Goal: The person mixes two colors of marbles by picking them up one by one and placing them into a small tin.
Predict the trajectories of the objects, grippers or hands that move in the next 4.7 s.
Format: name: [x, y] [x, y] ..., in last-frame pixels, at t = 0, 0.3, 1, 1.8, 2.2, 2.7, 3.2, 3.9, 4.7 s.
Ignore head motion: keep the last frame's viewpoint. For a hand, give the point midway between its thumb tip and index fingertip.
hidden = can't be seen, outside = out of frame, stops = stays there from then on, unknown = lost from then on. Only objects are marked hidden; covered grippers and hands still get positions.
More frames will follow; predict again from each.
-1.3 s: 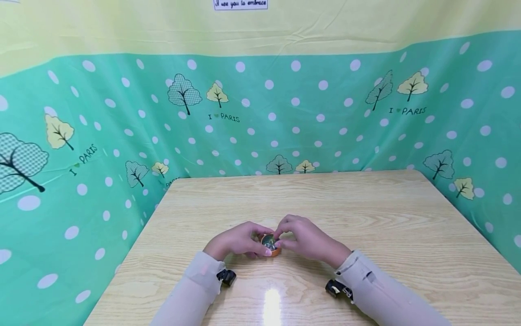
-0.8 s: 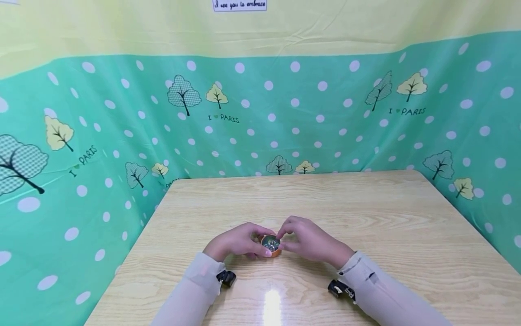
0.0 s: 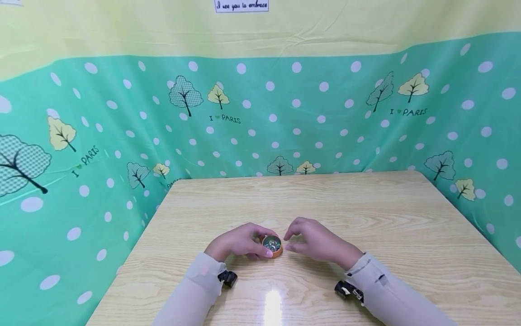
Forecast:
right hand: [283, 247] [288, 248] [303, 251] [319, 253] [324, 251] stops

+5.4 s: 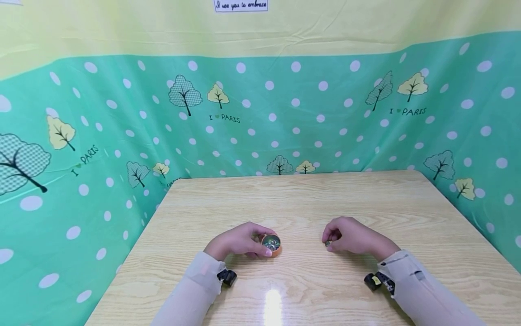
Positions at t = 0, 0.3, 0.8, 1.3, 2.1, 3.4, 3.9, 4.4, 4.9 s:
small green glass marble: [327, 244] [327, 243] [325, 242] [323, 240] [323, 241] [306, 227] [292, 227] [285, 230] [278, 235]

